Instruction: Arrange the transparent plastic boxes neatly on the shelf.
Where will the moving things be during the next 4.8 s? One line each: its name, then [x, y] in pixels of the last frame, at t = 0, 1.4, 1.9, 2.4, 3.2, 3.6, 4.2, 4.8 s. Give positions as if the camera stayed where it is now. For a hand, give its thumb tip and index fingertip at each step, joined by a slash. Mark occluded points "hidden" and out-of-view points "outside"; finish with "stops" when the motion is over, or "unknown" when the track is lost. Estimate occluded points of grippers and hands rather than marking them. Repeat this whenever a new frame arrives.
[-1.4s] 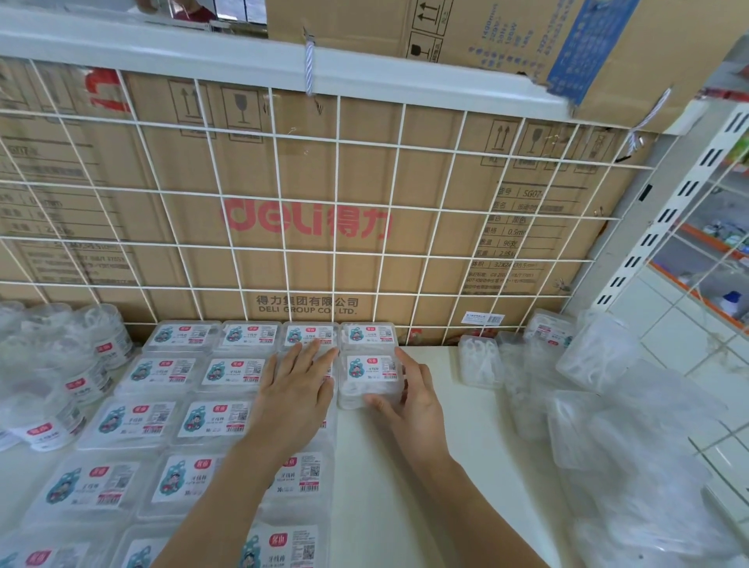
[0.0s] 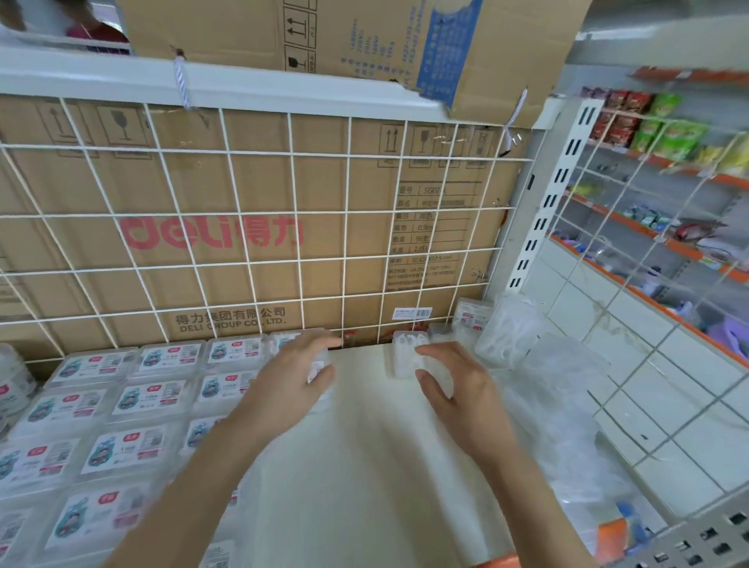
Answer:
transparent labelled plastic box: [408, 353] [380, 370] [228, 443] outside hidden hidden hidden hidden
transparent labelled plastic box: hidden [528, 344] [405, 402] [200, 549] [316, 430] [304, 424] [303, 418] [298, 418]
left hand: [341, 364]/[346, 340] [346, 346]/[360, 341] [211, 435]/[225, 394] [147, 527]/[210, 490] [249, 469]/[265, 400] [259, 471]/[269, 388] [251, 476]/[268, 389] [251, 463]/[266, 388]
right hand: [419, 368]/[415, 352] [570, 332]/[525, 314] [389, 420]/[386, 386] [188, 538]/[195, 490] [325, 433]/[346, 400] [288, 446]/[326, 387] [286, 450]/[317, 389] [284, 453]/[321, 381]

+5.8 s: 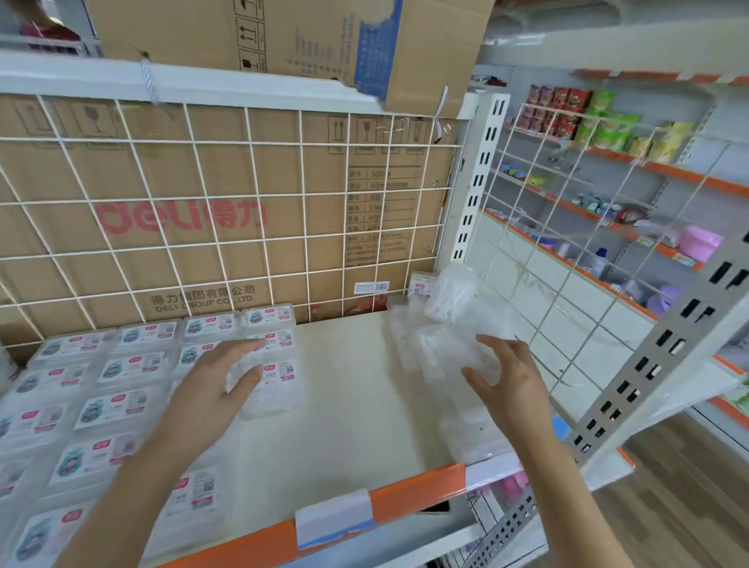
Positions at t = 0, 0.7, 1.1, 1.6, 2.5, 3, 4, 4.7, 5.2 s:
transparent labelled plastic box: hidden [437, 341] [385, 350] [335, 394] [289, 366] [264, 352] [299, 401] hidden hidden
transparent labelled plastic box: hidden [503, 343] [488, 336] [372, 372] [360, 341] [319, 356] [297, 375] [283, 418] [277, 415]
left hand: [263, 366]/[269, 342] [440, 352]/[422, 334] [392, 358]/[387, 344] [330, 404]/[340, 372] [283, 372]/[270, 331] [275, 374]/[263, 341] [298, 386]/[278, 355] [218, 428]/[245, 374] [215, 431]/[245, 376]
right hand: [464, 369]/[477, 337] [499, 352]/[510, 329] [509, 329]/[483, 337] [382, 355]/[359, 362] [368, 341]/[360, 346] [318, 367]/[350, 318] [309, 368]/[324, 340] [294, 403]/[306, 393] [283, 444]/[292, 401]

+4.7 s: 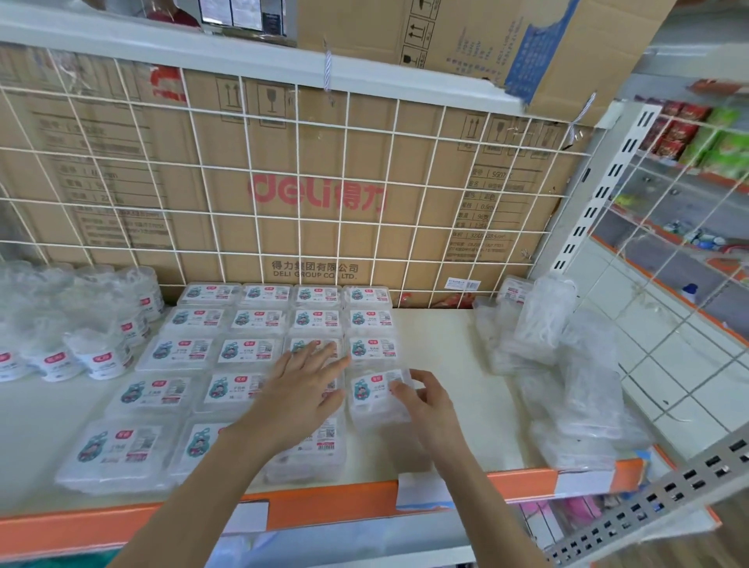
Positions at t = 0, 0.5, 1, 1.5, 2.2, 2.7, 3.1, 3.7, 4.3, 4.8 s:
transparent labelled plastic box: hidden hidden hidden hidden hidden [527, 361] [485, 352] [496, 361] [422, 366] [396, 420]
transparent labelled plastic box: hidden hidden hidden hidden hidden hidden hidden [629, 322] [512, 364] [409, 396]
left hand: [340, 387]/[352, 345] [336, 389]/[351, 347] [338, 385]/[350, 350] [336, 382]/[342, 351] [496, 367]/[508, 346] [534, 367]/[506, 361] [488, 358]/[473, 354] [511, 371]/[480, 358] [433, 369]/[415, 344] [409, 409]/[385, 375]
right hand: [393, 380]/[399, 374] [377, 415]/[390, 378] [373, 423]/[386, 379] [521, 396]/[539, 369] [618, 377]/[612, 369] [590, 341]/[603, 321] [580, 354]/[581, 320] [630, 325]/[636, 304] [541, 346]/[526, 348] [429, 381]/[430, 354]

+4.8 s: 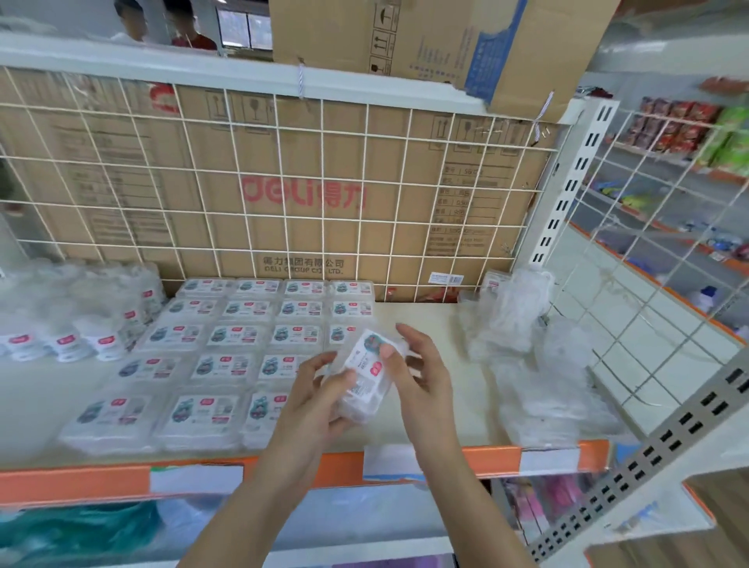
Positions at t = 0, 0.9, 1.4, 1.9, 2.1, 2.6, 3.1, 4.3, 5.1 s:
transparent labelled plastic box: [367, 368] [368, 408] [355, 406] [354, 406] [349, 407] stops
transparent labelled plastic box: hidden hidden hidden hidden hidden hidden hidden [451, 339] [402, 297]
transparent labelled plastic box: hidden hidden hidden hidden hidden hidden hidden [519, 345] [442, 305]
left hand: [360, 374]/[348, 349] [294, 399]/[315, 353] [292, 399]/[313, 352] [291, 399]/[313, 351] [290, 400]/[312, 352] [320, 393]/[332, 373] [511, 442]/[500, 395] [443, 338]/[453, 337] [407, 307]/[404, 296]
right hand: [380, 350]/[386, 329] [377, 395]/[376, 389] [339, 436]/[374, 370] [338, 436]/[377, 374] [337, 439]/[380, 371] [542, 420]/[558, 391] [517, 405]/[541, 382] [523, 345]/[511, 338] [442, 302]/[427, 296]

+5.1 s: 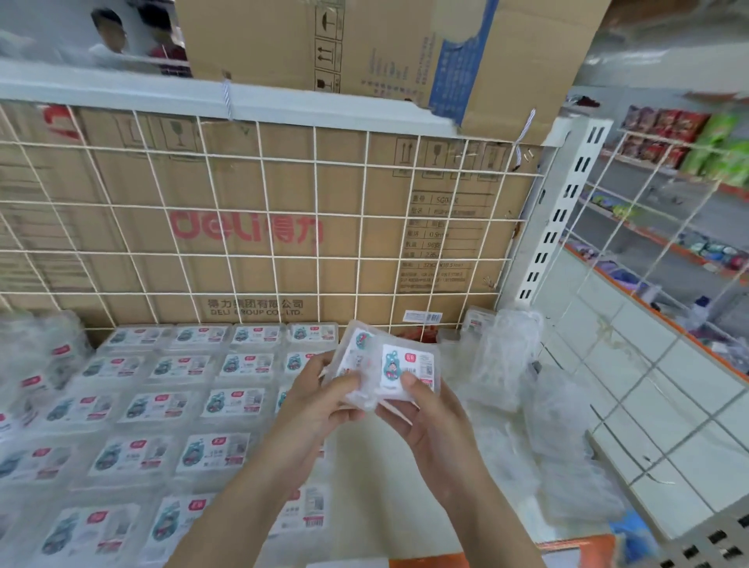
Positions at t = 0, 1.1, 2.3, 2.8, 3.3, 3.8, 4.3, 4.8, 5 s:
transparent labelled plastic box: [405, 370] [371, 345] [363, 337] [361, 335] stops
left hand: [360, 377]/[360, 356] [355, 336]/[355, 320] [331, 352]/[332, 321] [330, 352]/[331, 320] [328, 354]/[331, 323] [330, 349]/[332, 326] [430, 373]/[427, 345] [478, 407]/[480, 359] [475, 412]/[476, 368]
right hand: [401, 374]/[389, 356] [384, 349]/[381, 330] [369, 358]/[380, 320] [353, 354]/[382, 316] [348, 347]/[383, 315] [451, 376]/[476, 324] [497, 376]/[531, 330] [512, 381]/[545, 338] [509, 378]/[545, 337]

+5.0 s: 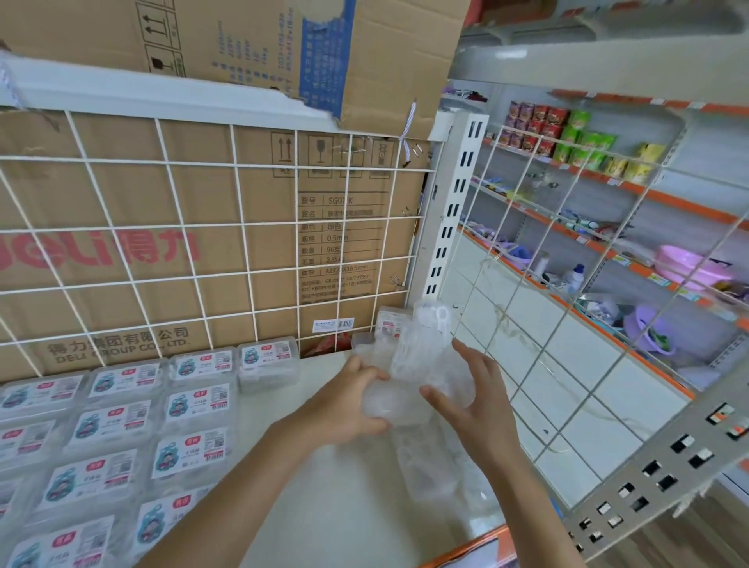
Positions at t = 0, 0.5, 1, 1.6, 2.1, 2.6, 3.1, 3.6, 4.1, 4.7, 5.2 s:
transparent labelled plastic box: [396, 399] [334, 387] [309, 373] [299, 378] [307, 372] [294, 390] hidden hidden hidden hidden hidden
transparent labelled plastic box: [449, 377] [426, 365] [394, 366] [360, 358] [315, 348] [296, 373] [283, 394] [270, 397] [269, 393] stops
left hand: [393, 423]/[391, 374] [311, 362]/[328, 377] [299, 371]/[313, 371] [308, 377]/[311, 362] [321, 354]/[302, 341] [286, 368]/[275, 323] [246, 393]/[235, 365] [229, 398]/[236, 362] [222, 399]/[236, 362] [216, 405]/[235, 362] [232, 399]/[238, 367]
right hand: [420, 386]/[451, 336] [448, 344]/[425, 329] [396, 366]/[391, 349] [361, 348]/[363, 339] [305, 368]/[313, 342] [311, 375]/[305, 342] [292, 380]/[304, 377] [263, 442]/[278, 372] [255, 422]/[279, 365] [254, 426]/[289, 354] [376, 406]/[395, 340]

